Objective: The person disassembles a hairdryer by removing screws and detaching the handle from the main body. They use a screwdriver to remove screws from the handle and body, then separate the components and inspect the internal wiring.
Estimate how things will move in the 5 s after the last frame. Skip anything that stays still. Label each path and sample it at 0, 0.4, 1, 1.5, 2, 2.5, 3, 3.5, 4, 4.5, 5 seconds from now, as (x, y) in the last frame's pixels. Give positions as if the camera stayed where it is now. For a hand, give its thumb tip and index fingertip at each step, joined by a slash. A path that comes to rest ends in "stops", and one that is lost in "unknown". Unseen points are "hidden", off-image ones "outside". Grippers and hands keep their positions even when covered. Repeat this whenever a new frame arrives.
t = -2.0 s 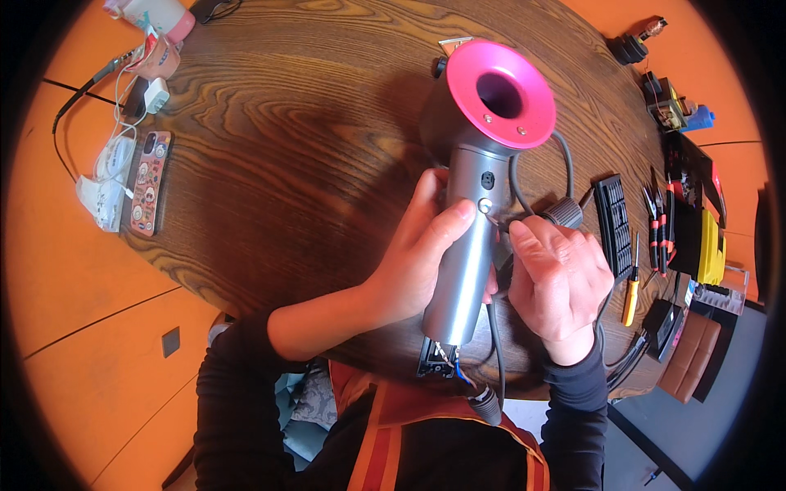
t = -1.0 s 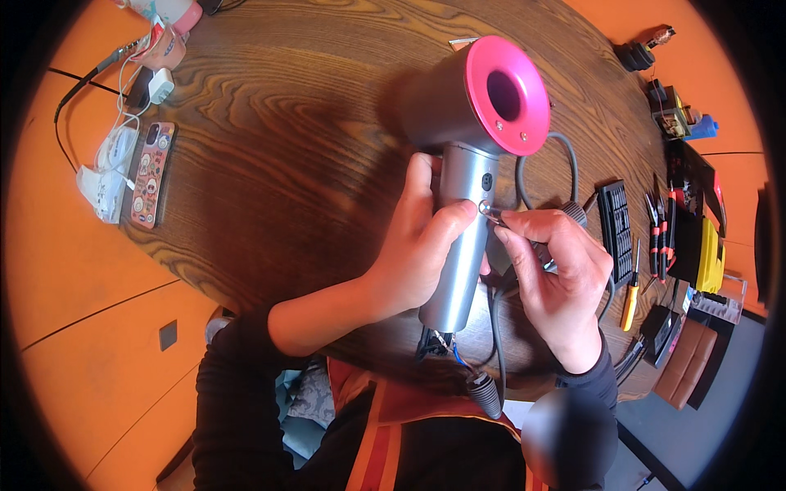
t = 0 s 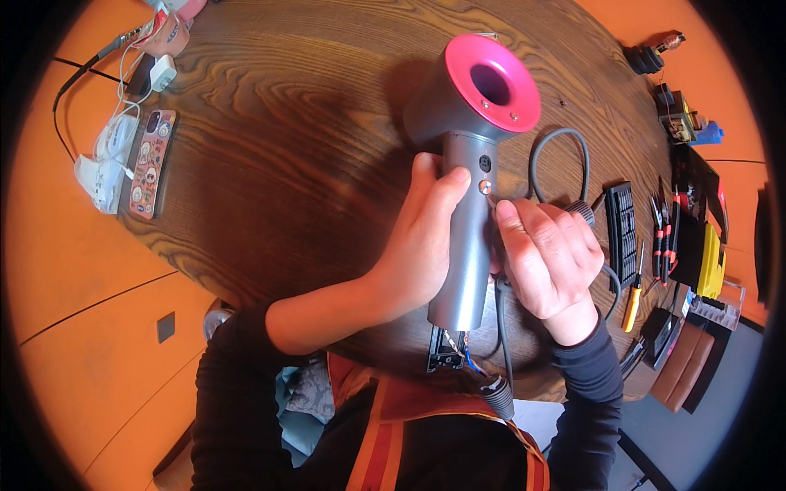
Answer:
hairdryer with pink ring: (474, 130) (477, 129) (482, 130) (481, 132) (488, 134) (497, 146) (497, 151) (490, 143) (483, 128) (480, 127) (507, 135)
gray handle sleeve: (465, 236) (464, 234) (465, 234) (459, 233) (460, 237) (463, 237) (465, 239) (457, 240) (452, 228) (456, 226) (482, 239)
black tweezers: (494, 204) (496, 197) (496, 196) (491, 198) (496, 200) (505, 211) (503, 215) (494, 208) (486, 188) (487, 186) (625, 208)
small silver button cap: (485, 187) (486, 183) (488, 181) (479, 183) (485, 190) (491, 196) (491, 205) (481, 195) (472, 175) (472, 173) (509, 208)
left hand: (451, 165)/(464, 159) (467, 167)/(472, 162) (474, 168)/(482, 161) (473, 180)/(486, 181) (483, 165)/(496, 195) (456, 146)/(501, 195) (469, 158)/(491, 204) (458, 153)/(487, 204) (446, 140)/(488, 198) (440, 141)/(494, 192) (493, 194)/(502, 160)
right hand: (504, 229)/(503, 207) (498, 215)/(505, 195) (494, 220)/(506, 197) (495, 209)/(504, 204) (500, 212)/(510, 208) (505, 222)/(518, 218) (521, 226)/(532, 224) (515, 224)/(511, 214) (479, 219)/(491, 192) (498, 199)/(505, 193) (618, 218)/(613, 206)

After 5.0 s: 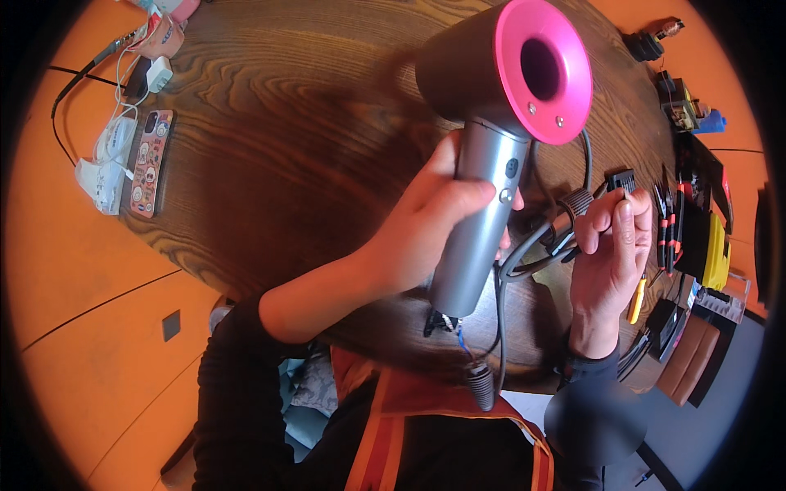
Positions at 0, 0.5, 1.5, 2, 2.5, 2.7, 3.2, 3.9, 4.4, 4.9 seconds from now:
hairdryer with pink ring: (501, 120) (502, 134) (521, 160) (513, 149) (524, 164) (526, 167) (525, 150) (532, 162) (521, 173) (518, 160)
gray handle sleeve: (479, 227) (473, 240) (479, 240) (477, 235) (482, 242) (484, 241) (481, 259) (473, 264) (475, 266) (463, 256)
black tweezers: (626, 194) (564, 230) (545, 257) (525, 245) (531, 243) (532, 242) (573, 229) (524, 229) (519, 231) (506, 224)
small silver button cap: (506, 195) (506, 211) (505, 244) (501, 241) (502, 246) (503, 246) (499, 216) (507, 218) (503, 209) (499, 202)
left hand: (487, 180)/(498, 147) (501, 188)/(513, 159) (511, 265)/(503, 160) (508, 259)/(503, 157) (518, 259)/(512, 173) (521, 255)/(519, 189) (525, 223)/(527, 203) (503, 179)/(519, 260) (500, 187)/(512, 243) (477, 168)/(512, 221)
right hand: (619, 204)/(614, 192) (549, 238)/(569, 226) (533, 264)/(555, 250) (524, 251)/(542, 238) (529, 250)/(531, 242) (530, 249)/(533, 243) (559, 238)/(575, 227) (537, 251)/(537, 220) (553, 249)/(544, 228) (532, 248)/(523, 219)

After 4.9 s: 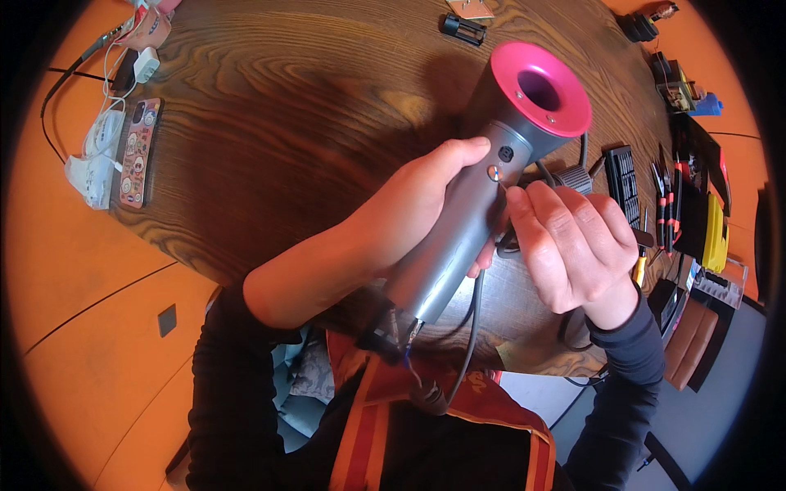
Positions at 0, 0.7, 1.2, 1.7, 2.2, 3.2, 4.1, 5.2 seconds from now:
hairdryer with pink ring: (513, 129) (524, 136) (530, 153) (317, 11) (387, 25) (347, 12) (365, 30) (428, 42)
gray handle sleeve: (459, 230) (467, 234) (476, 238) (313, 135) (375, 157) (431, 101) (421, 92) (497, 161)
black tweezers: (505, 188) (542, 152) (661, 147) hidden hidden (606, 109) stops
small silver button cap: (495, 173) (443, 113) (443, 113) (419, 75) (547, 66) stops
left hand: (471, 138)/(510, 192) (474, 146)/(515, 215) (509, 169)/(520, 186) (221, 81)/(365, 70) (313, 60)/(429, 73) (344, 22)/(407, 5) (396, 71)/(434, 23) (523, 201)/(468, 47)
right hand: (532, 220)/(522, 187) (546, 164)/(556, 148) (650, 149)/(661, 139) (422, 108)/(424, 89) (558, 41)/(562, 61) (517, 281)/(553, 235) (576, 295)/(579, 262) (498, 266)/(563, 190)

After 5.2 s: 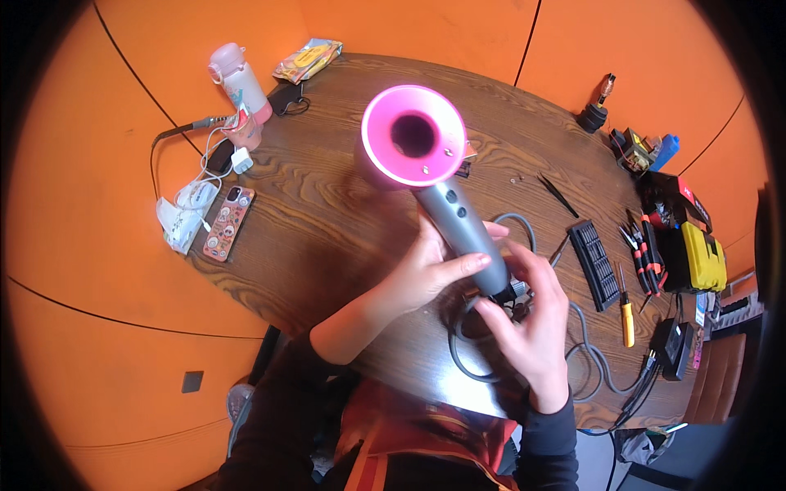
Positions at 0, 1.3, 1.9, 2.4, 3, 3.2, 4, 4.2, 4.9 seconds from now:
hairdryer with pink ring: (426, 178) (384, 428) (370, 411) (309, 328) (319, 259) (345, 235) (388, 190) stops
gray handle sleeve: (467, 237) (477, 403) (512, 378) (583, 297) (604, 311) (593, 302) (580, 315) (574, 312) (567, 313)
left hand: (484, 255)/(449, 178) (374, 443)/(340, 363) (371, 439)/(312, 356) (296, 357)/(259, 277) (298, 287)/(281, 219) (318, 264)/(307, 201) (359, 213)/(355, 149) (361, 212)/(349, 148) (350, 238)/(335, 213)
right hand: (478, 301)/(509, 246) (520, 388)/(518, 369) (548, 367)/(542, 348) (596, 314)/(596, 288) (601, 338)/(609, 309) (585, 333)/(602, 299) (581, 307)/(593, 294) (581, 299)/(587, 289) (563, 295)/(566, 290)

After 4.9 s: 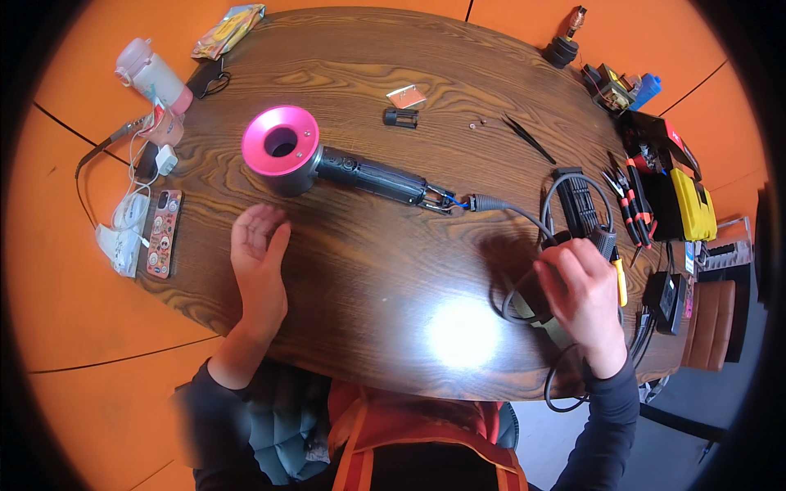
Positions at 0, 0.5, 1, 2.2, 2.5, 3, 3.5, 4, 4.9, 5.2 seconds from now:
hairdryer with pink ring: (322, 162) (321, 155) (328, 136) (345, 135) (372, 147) (361, 163) (379, 158) (350, 153) (362, 158) (365, 158)
gray precision screwdriver: hidden hidden hidden (599, 228) (545, 287) (532, 224) (559, 258) (439, 295) (391, 282) (385, 282)
left hand: (287, 224)/(267, 198) (356, 156)/(357, 154) (348, 156)/(355, 153) (360, 152)/(360, 145) (384, 183)/(392, 169) (340, 182)/(402, 176) (306, 159)/(413, 160) (368, 176)/(382, 160) (387, 190)/(386, 172) (390, 192)/(388, 175)
right hand: (548, 262)/(551, 257) (538, 140)/(544, 129) (530, 140)/(533, 130) (622, 249)/(623, 219) (584, 303)/(584, 293) (592, 275)/(607, 253) (615, 260)/(664, 225) (499, 341)/(594, 331) (456, 311)/(525, 301) (452, 309)/(516, 302)

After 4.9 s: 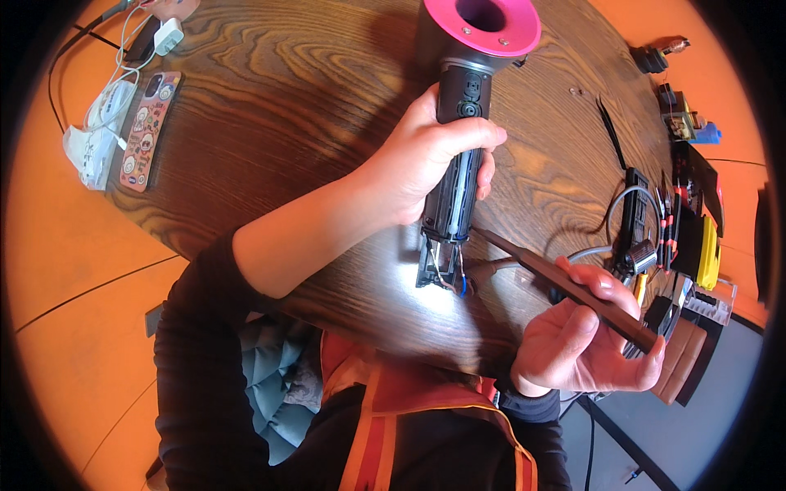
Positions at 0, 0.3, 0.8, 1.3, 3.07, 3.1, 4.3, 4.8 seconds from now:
hairdryer with pink ring: (467, 76) (469, 78) (473, 89) (472, 86) (403, 54) (404, 54) (394, 29) (395, 31)
gray precision screwdriver: (575, 291) (573, 293) (571, 284) (559, 286) (522, 243) (522, 241) (581, 169) (587, 184)
left hand: (501, 130)/(493, 105) (502, 133)/(492, 109) (503, 142)/(492, 117) (504, 143)/(489, 112) (470, 104)/(435, 60) (469, 103)/(434, 61) (454, 68)/(428, 48) (454, 62)/(422, 57)
right hand: (579, 318)/(666, 339) (574, 314)/(663, 340) (549, 302)/(661, 316) (511, 276)/(630, 298) (545, 312)/(543, 266) (546, 309)/(545, 262) (539, 151)/(697, 153) (553, 195)/(720, 168)

